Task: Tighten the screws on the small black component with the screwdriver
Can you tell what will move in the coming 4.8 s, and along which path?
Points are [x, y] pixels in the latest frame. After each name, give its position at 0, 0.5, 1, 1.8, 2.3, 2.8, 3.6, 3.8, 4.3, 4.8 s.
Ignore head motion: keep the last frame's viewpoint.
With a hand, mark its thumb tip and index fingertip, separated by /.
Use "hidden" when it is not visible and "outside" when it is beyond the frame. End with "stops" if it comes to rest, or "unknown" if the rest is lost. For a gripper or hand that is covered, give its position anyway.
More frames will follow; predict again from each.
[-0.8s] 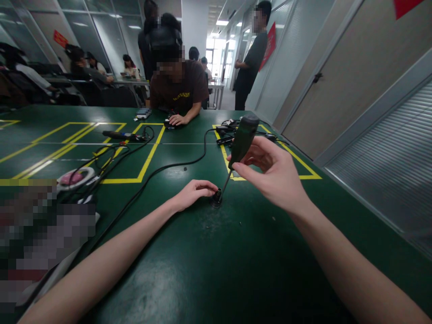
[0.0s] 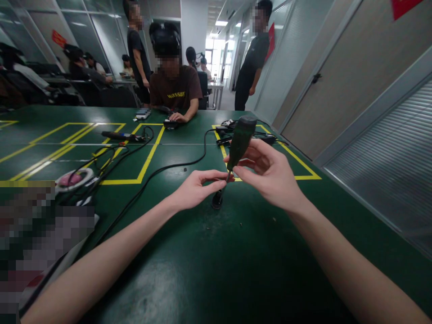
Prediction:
dark green-handled screwdriver: [236, 153] [235, 151] [232, 152] [230, 154] [230, 155] stops
left hand: [227, 186]/[233, 180] [229, 184]/[231, 183] [227, 185]/[228, 185] [229, 192]/[227, 187] [227, 191]/[229, 186] [227, 193]/[224, 188] [227, 196]/[228, 190] [228, 195]/[227, 190] [227, 192]/[228, 187] [229, 191]/[224, 188]
right hand: [228, 170]/[229, 146] [229, 187]/[217, 177] [222, 210]/[217, 199] [221, 211]/[220, 202] stops

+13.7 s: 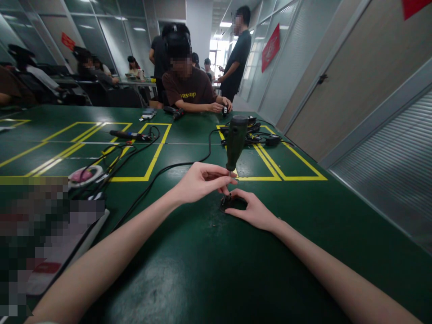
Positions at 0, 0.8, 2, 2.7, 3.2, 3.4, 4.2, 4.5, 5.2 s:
left hand: [235, 182]/[236, 181] [235, 183]/[235, 181] [235, 184]/[233, 182] [238, 187]/[230, 182] [238, 187]/[230, 183] [238, 187]/[227, 181] [236, 186]/[231, 182] [236, 185]/[235, 182] [236, 187]/[230, 180]

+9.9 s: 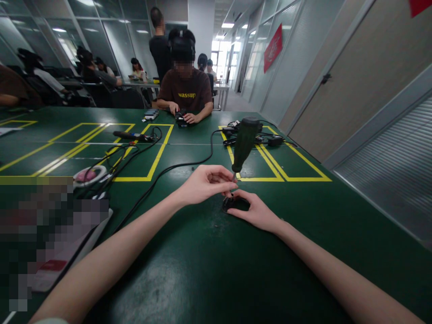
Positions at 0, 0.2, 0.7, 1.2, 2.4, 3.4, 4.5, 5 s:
right hand: [227, 210]/[227, 204] [227, 210]/[228, 203] [227, 210]/[227, 203] [227, 210]/[227, 204] [226, 210]/[227, 204] [231, 211]/[228, 199] [242, 217]/[246, 216] [235, 211]/[239, 211]

